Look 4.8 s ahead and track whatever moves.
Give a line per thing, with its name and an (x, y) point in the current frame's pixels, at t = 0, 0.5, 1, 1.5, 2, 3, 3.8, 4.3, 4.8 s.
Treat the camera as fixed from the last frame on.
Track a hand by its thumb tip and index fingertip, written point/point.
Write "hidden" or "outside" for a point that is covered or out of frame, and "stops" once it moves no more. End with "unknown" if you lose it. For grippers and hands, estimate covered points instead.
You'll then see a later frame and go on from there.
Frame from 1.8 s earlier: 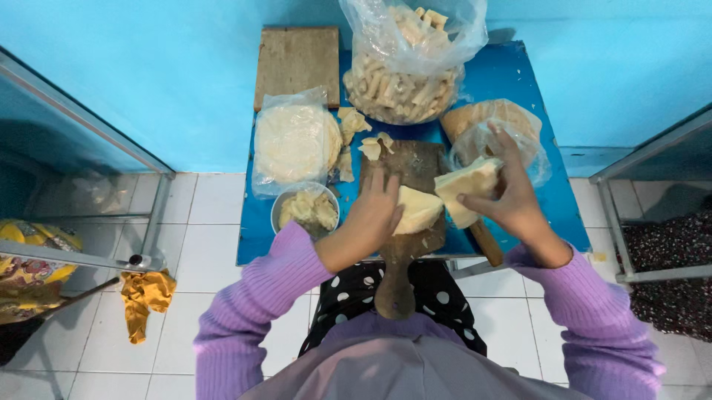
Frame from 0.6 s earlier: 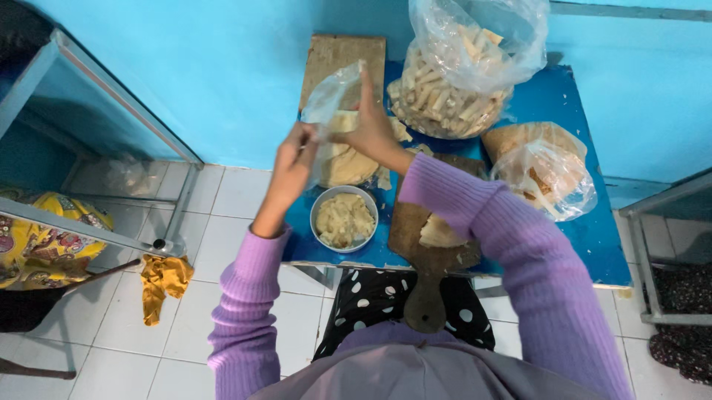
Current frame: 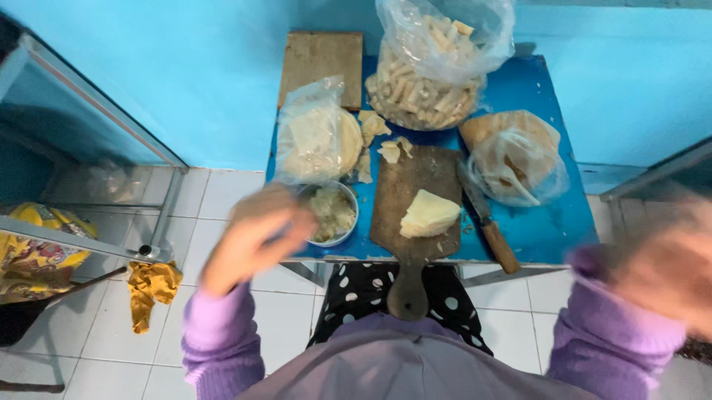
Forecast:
small stack of wedge-shaped wrappers: (429, 214) (429, 214) (429, 214) (415, 220) (412, 229) (421, 227) (417, 248) (407, 255) (404, 245)
thin wrapper sheet: hidden hidden hidden hidden hidden hidden (411, 179) (413, 197) (421, 195)

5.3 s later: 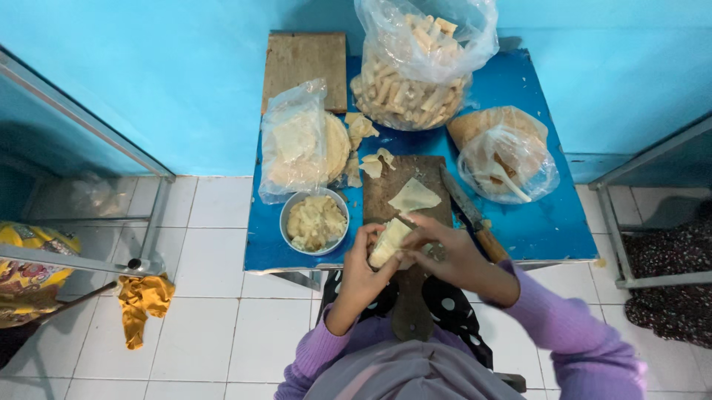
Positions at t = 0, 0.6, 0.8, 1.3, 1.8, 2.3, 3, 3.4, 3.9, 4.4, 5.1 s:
small stack of wedge-shaped wrappers: (390, 243) (392, 258) (391, 258) (389, 258) (388, 256) (385, 255) (385, 256) (383, 252) (384, 256) (384, 252) (388, 257)
thin wrapper sheet: hidden (425, 183) (410, 197) (410, 199) (418, 202) (418, 202) hidden hidden hidden hidden hidden
left hand: (399, 256)/(384, 229) (387, 264)/(380, 238) (386, 266)/(380, 238) (386, 266)/(379, 239) (386, 262)/(381, 236) (389, 263)/(379, 237) (384, 261)/(375, 236) (386, 264)/(378, 236) (386, 265)/(379, 236) (386, 265)/(381, 238) (396, 273)/(388, 241)
right hand: (412, 254)/(409, 215) (431, 194)/(436, 185) (421, 209)/(425, 185) (422, 216)/(420, 193) (411, 270)/(419, 240) (409, 251)/(416, 228) (422, 222)/(421, 208) (398, 271)/(406, 238) (401, 258)/(407, 237) (396, 269)/(406, 237) (398, 262)/(415, 223)

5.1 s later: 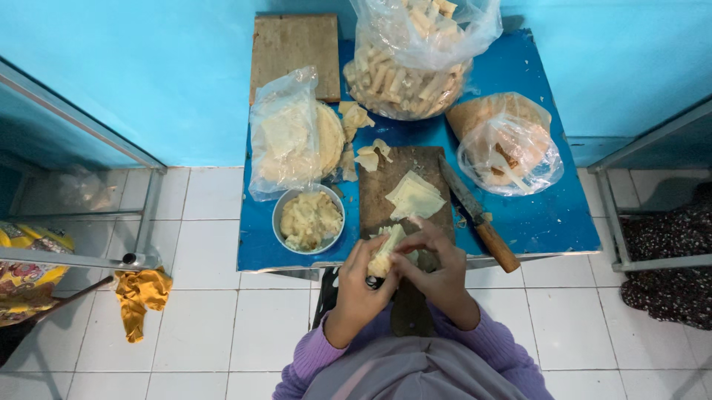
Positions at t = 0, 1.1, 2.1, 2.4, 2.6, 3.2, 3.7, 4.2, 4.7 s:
small stack of wedge-shaped wrappers: (386, 251) (383, 255) (381, 254) (382, 252) (378, 250) (380, 253) (379, 252) (398, 257) (399, 261)
thin wrapper sheet: hidden (451, 192) (412, 207) stops
thin wrapper sheet: hidden hidden hidden hidden hidden (403, 243) (448, 207) (447, 224) (413, 239)
left hand: (394, 267)/(386, 235) (373, 259)/(369, 241) (374, 258)/(369, 240) (379, 260)/(372, 238) (383, 263)/(375, 237) (379, 260)/(372, 237) (375, 259)/(367, 238) (391, 260)/(380, 234) (403, 254)/(405, 247)
right hand: (396, 256)/(413, 216) (439, 201)/(461, 181) (416, 230)/(419, 198) (404, 259)/(417, 226) (394, 264)/(410, 224) (413, 247)/(424, 216) (461, 209)/(492, 181) (458, 226)/(486, 197) (416, 260)/(440, 242)

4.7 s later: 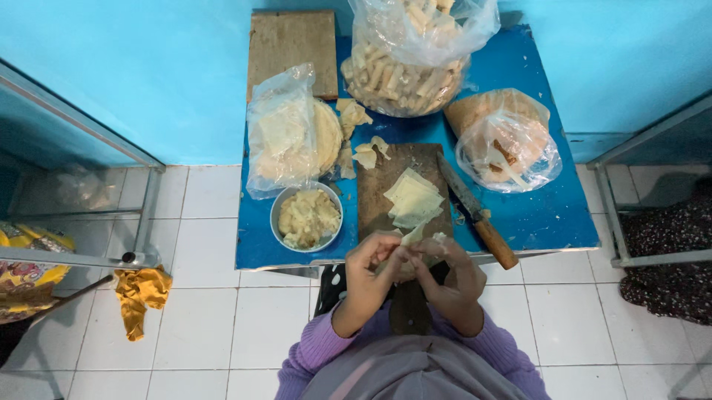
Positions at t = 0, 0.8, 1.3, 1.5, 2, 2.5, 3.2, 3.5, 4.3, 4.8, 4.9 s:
small stack of wedge-shaped wrappers: (400, 260) (400, 260) (400, 260) (400, 260) (400, 260) (400, 260) (395, 258) (391, 261) (389, 263) (386, 253) (382, 252)
thin wrapper sheet: (412, 237) (403, 242) (436, 206) (415, 205) (414, 207) (414, 208) (414, 208) hidden hidden hidden hidden
thin wrapper sheet: hidden hidden (364, 244) (359, 247) (361, 248) (393, 243) (428, 236) (413, 229) (421, 227) stops
left hand: (403, 252)/(404, 244) (406, 260)/(402, 259) (349, 244)/(351, 241) (340, 247)/(342, 240) (342, 248)/(345, 240) (390, 254)/(379, 249) (390, 256)/(373, 239) (386, 260)/(367, 249) (380, 260)/(363, 254) (374, 259)/(369, 245) (376, 261)/(370, 243)
right hand: (415, 257)/(439, 239) (414, 262)/(434, 216) (456, 206)/(484, 183) (416, 218)/(423, 200) (411, 231)/(418, 205) (424, 253)/(426, 215) (440, 229)/(452, 191) (425, 225)/(436, 188) (438, 217)/(450, 185) (396, 273)/(402, 240) (394, 270)/(396, 235)

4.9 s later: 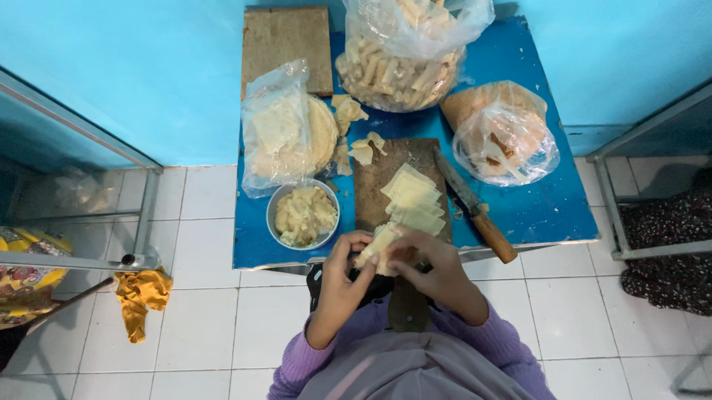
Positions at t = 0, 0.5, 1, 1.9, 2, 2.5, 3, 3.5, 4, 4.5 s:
small stack of wedge-shaped wrappers: (380, 249) (383, 254) (386, 254) (379, 255) (376, 260) (402, 171) (370, 165) stops
small bowl of pale mashed paste: (304, 214) (304, 214) (304, 214) (304, 214) (304, 214) (304, 214) (312, 213) (329, 219) (335, 221) (340, 223)
thin wrapper sheet: hidden (394, 236) (454, 203) (420, 235) stops
left hand: (375, 258)/(369, 240) (384, 264)/(375, 240) (376, 263)/(366, 239) (372, 263)/(366, 240) (374, 265)/(366, 243) (314, 254)/(302, 241) (340, 234)/(277, 194) (353, 245)/(320, 218) (359, 246)/(338, 226) (362, 250)/(345, 228)
right hand: (393, 267)/(394, 231) (401, 256)/(403, 221) (459, 211)/(479, 192) (391, 290)/(406, 256) (380, 289)/(391, 259) (410, 189)/(438, 125) (382, 212)/(352, 188) (359, 240)/(342, 218) (371, 241)/(351, 238) (374, 242)/(351, 234)

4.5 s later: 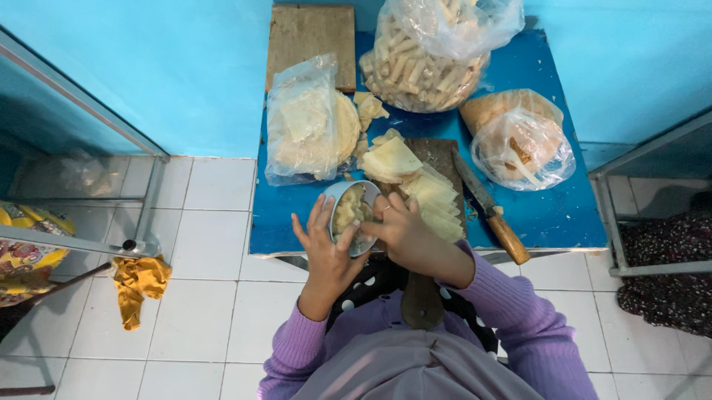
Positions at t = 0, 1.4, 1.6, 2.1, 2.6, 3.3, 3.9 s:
small bowl of pale mashed paste: (354, 217) (328, 208) stops
left hand: (370, 246)/(358, 222) (393, 261)/(378, 231) (408, 252)/(405, 228) (413, 257)/(407, 239) (407, 257)/(418, 236) stops
right hand: (382, 239)/(362, 230) (453, 232)/(443, 210) (453, 230)/(457, 207) (444, 240)/(458, 213) (435, 242)/(429, 219) (433, 234)/(440, 210) (428, 238)/(423, 209)

